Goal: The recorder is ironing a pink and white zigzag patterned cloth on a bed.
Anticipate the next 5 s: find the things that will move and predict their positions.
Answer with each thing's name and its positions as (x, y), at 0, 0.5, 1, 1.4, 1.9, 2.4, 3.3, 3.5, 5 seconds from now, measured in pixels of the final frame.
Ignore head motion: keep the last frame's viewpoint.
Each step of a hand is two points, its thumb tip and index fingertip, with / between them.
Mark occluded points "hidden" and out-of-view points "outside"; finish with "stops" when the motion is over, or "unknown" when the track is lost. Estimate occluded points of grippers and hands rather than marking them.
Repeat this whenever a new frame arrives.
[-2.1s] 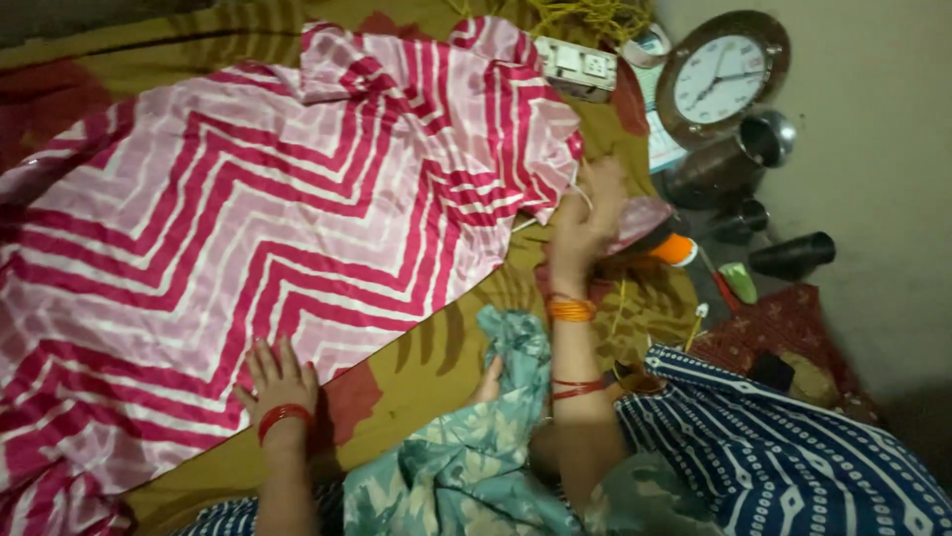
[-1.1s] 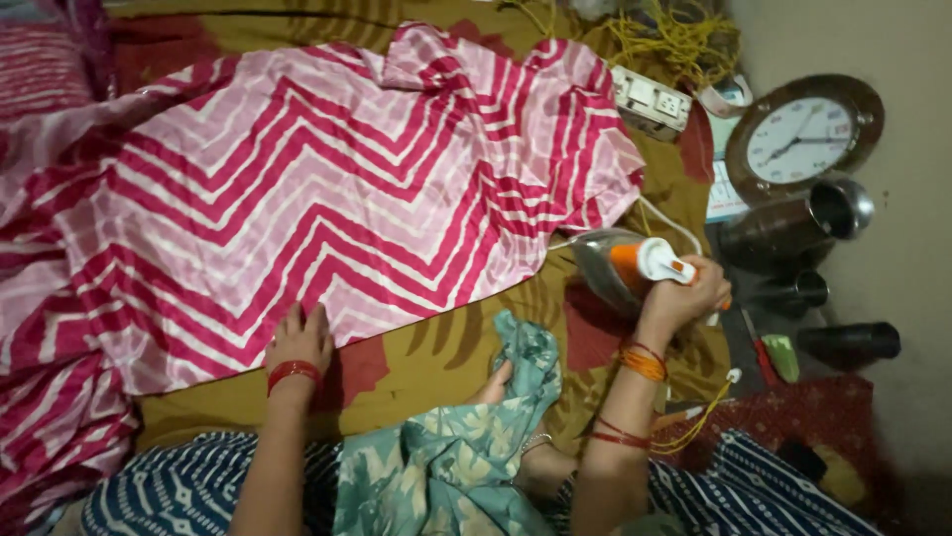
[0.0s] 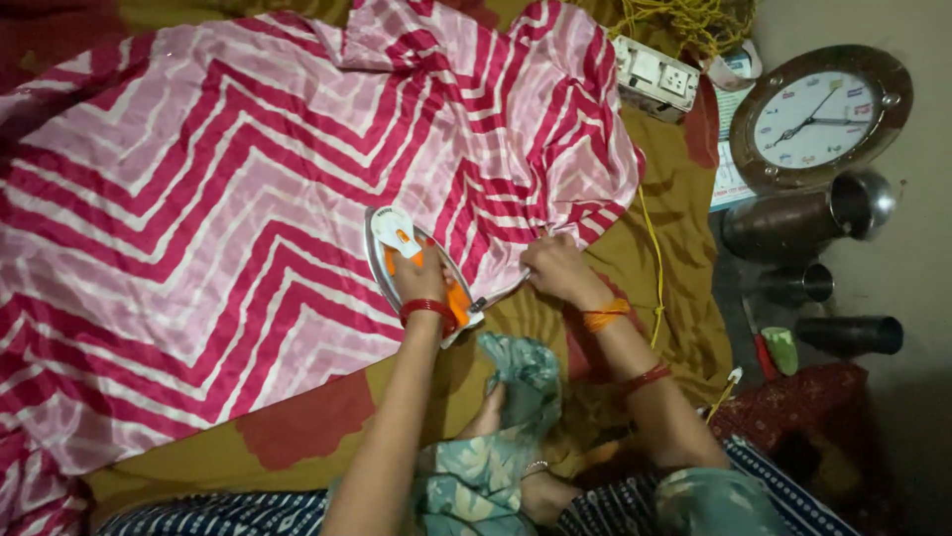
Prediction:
orange and white iron: (419, 271) (408, 232) (409, 232) (408, 223) (407, 224) (410, 226) (409, 230) (413, 241) (406, 239)
pink and white zigzag cloth: (290, 216) (293, 202) (288, 201) (288, 200) (285, 197) (288, 212) (300, 212) (300, 212) (285, 209)
white iron power cord: (518, 280) (572, 207) (587, 221) (585, 226) (548, 248) (572, 222) (677, 232) (658, 279) (640, 208)
left hand: (435, 242)/(425, 246) (415, 202)/(408, 201) (416, 202)/(409, 202) (413, 198)/(403, 197) (419, 202)/(410, 204) (421, 203)/(411, 202) (427, 206)/(407, 196) (428, 215)/(411, 208) (419, 210)/(405, 211)
right hand: (532, 269)/(527, 260) (577, 178)/(589, 173) (625, 151)/(633, 148) (623, 165)/(626, 132) (563, 128)/(566, 134) (598, 137)/(608, 122) (753, 168)/(769, 149) (705, 237)/(720, 225) (514, 198)/(531, 176)

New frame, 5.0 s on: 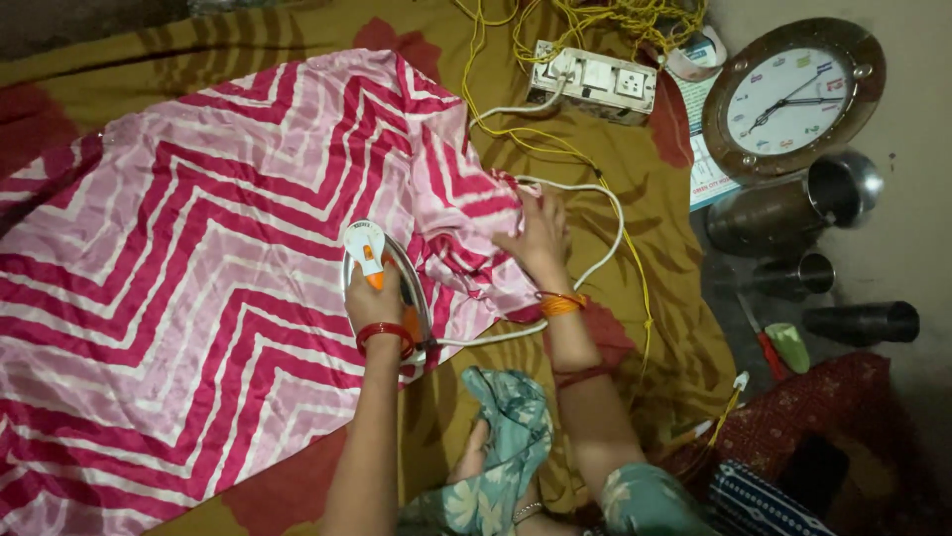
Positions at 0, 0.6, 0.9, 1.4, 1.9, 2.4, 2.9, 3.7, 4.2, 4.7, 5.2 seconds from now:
orange and white iron: (382, 287) (379, 270) (376, 267) (381, 282) (356, 271) (338, 285) (335, 295) (325, 293) (329, 325) (291, 250) (333, 374)
pink and white zigzag cloth: (253, 275) (248, 277) (250, 274) (250, 274) (250, 274) (250, 274) (245, 276) (251, 302) stops
white iron power cord: (617, 231) (617, 231) (609, 303) (651, 348) (643, 333) (710, 320) (677, 318) stops
left hand: (389, 260)/(377, 260) (386, 246)/(363, 239) (385, 245)/(363, 240) (392, 261)/(365, 253) (358, 246)/(346, 246) (335, 265)/(318, 266) (333, 269)/(319, 268) (325, 263)/(315, 263) (234, 403)/(194, 388) (239, 411)/(193, 391) (227, 428)/(185, 404)
right hand: (488, 233)/(505, 209) (482, 149)/(479, 131) (583, 220)/(575, 205) (615, 282)/(627, 259) (594, 234)/(590, 210) (616, 252)/(616, 249) (507, 140)/(505, 125) (408, 232)/(406, 211) (312, 296)/(342, 273) (266, 221)/(297, 214) (312, 369)/(338, 340)

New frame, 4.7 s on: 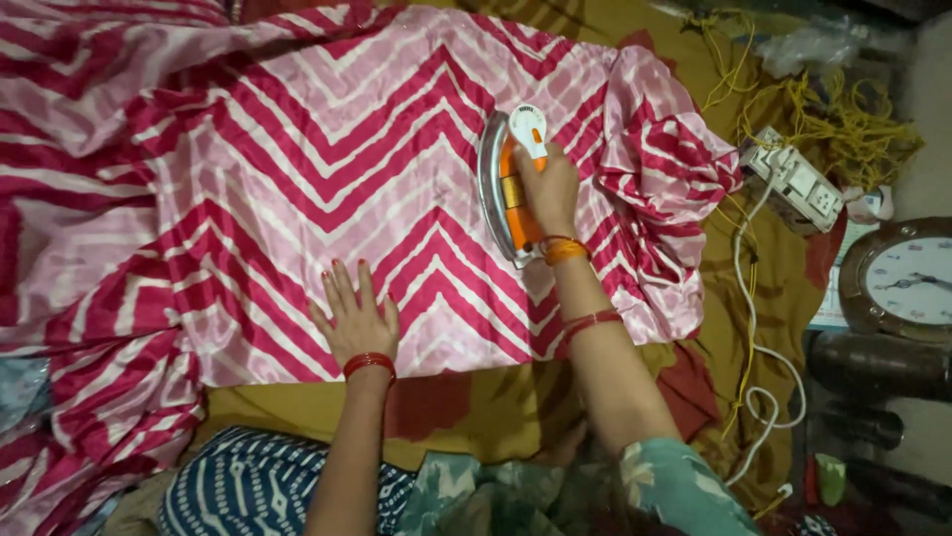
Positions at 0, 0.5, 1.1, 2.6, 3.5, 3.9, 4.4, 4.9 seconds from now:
orange and white iron: (515, 186) (497, 309) (463, 245) (393, 345) (373, 334) (422, 363) (375, 338) (419, 349)
left hand: (387, 297)/(358, 261) (368, 307)/(343, 268) (363, 306)/(338, 267) (339, 333)/(308, 298) (335, 362)/(299, 300) (328, 371)/(307, 304) (321, 367)/(302, 310) (361, 330)/(326, 302)
right hand: (518, 151)/(534, 157) (489, 297)/(510, 282) (452, 233)/(479, 223) (370, 341)/(390, 301) (350, 333)/(371, 298) (409, 388)/(429, 358) (349, 333)/(377, 303) (399, 347)/(430, 335)

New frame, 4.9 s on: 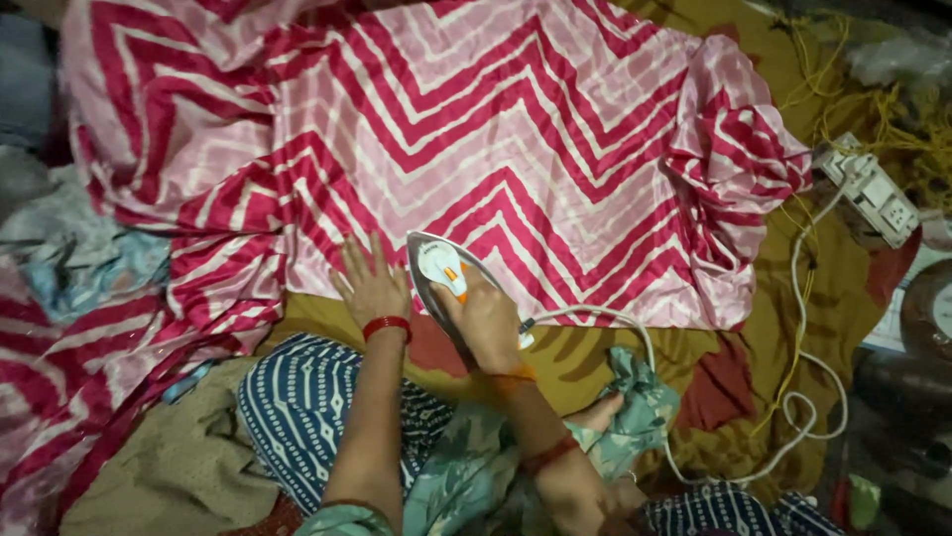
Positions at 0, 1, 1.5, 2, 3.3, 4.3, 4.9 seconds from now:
orange and white iron: (455, 290) (490, 279) (497, 214) (520, 263) (572, 211) (589, 216) (566, 281)
left hand: (402, 266)/(375, 232) (430, 271)/(419, 229) (433, 267)/(424, 228) (458, 273)/(455, 234) (493, 260)/(491, 219) (462, 273)/(464, 233) (425, 302)/(418, 298)
right hand: (436, 284)/(467, 279) (475, 270)/(503, 263) (485, 195)/(515, 195) (516, 251)/(544, 250) (570, 185)/(592, 195) (583, 210)/(611, 198) (559, 279)/(577, 249)

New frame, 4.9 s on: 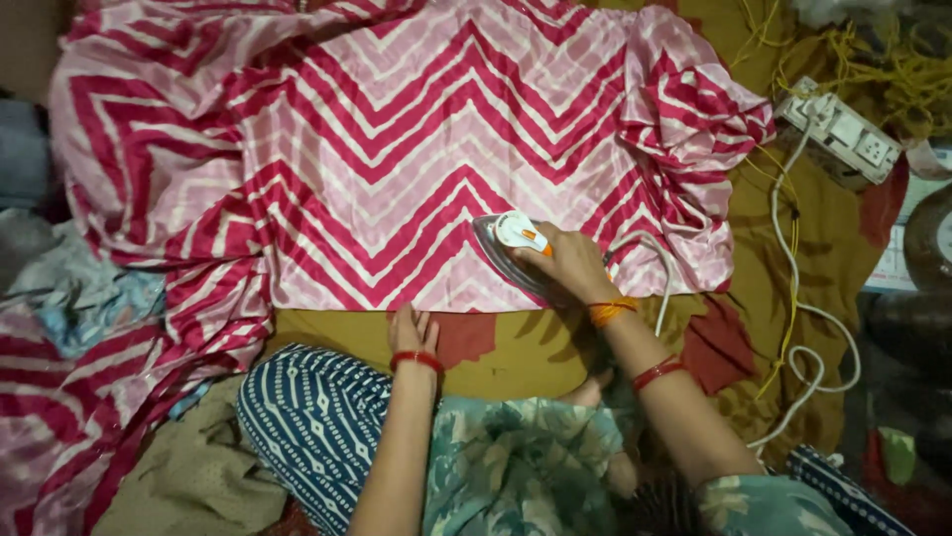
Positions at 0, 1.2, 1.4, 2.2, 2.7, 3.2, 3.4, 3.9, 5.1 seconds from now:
orange and white iron: (525, 256) (509, 304) (499, 304) (472, 299) (453, 297) (444, 294) (441, 299) (422, 297) (407, 309)
pink and white zigzag cloth: (424, 164) (420, 177) (421, 178) (422, 178) stops
left hand: (407, 307)/(403, 306) (332, 291)/(342, 282) (334, 292)/(339, 280) (331, 283)/(339, 272) (326, 287)/(331, 277) (321, 287)/(325, 275) (311, 284)/(317, 273) (277, 284)/(285, 271) (280, 282)/(278, 267)
right hand: (516, 254)/(532, 226) (496, 320)/(500, 292) (483, 317)/(491, 291) (453, 308)/(465, 281) (430, 307)/(447, 283) (418, 309)/(435, 282) (416, 315)/(431, 288) (401, 312)/(417, 283) (373, 318)/(401, 300)

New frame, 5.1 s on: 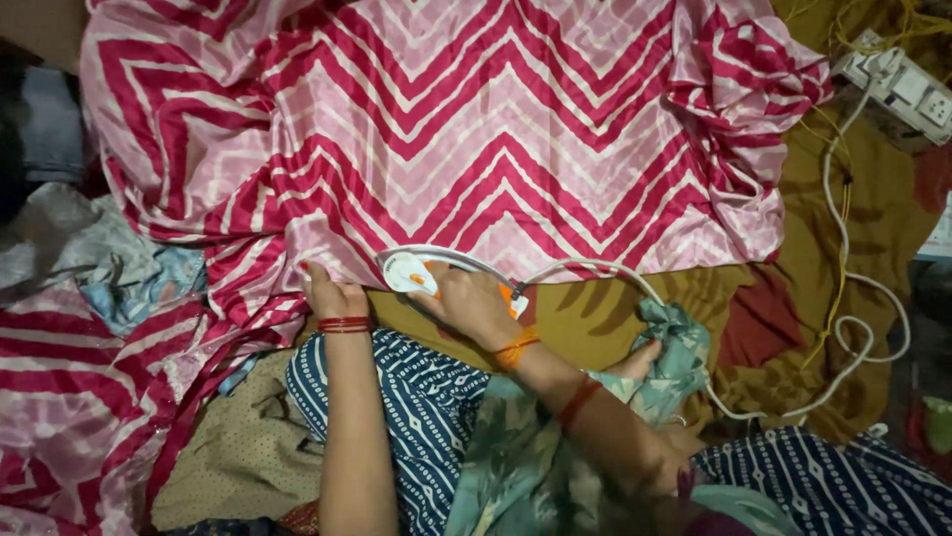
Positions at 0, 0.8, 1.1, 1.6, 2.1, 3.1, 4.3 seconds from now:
orange and white iron: (443, 284) (461, 278) (443, 235) (496, 283) (489, 222) (541, 215) (618, 254)
left hand: (311, 255)/(308, 239) (379, 260)/(375, 267) (373, 262)/(371, 266) (418, 269)/(416, 273) (416, 268)/(414, 272) (430, 271)/(429, 271) (434, 269)/(428, 274)
right hand: (409, 294)/(437, 275) (440, 278)/(459, 261) (423, 226)/(446, 211) (482, 284)/(503, 272) (472, 210)/(495, 198) (534, 200)/(551, 192) (623, 240)/(635, 247)

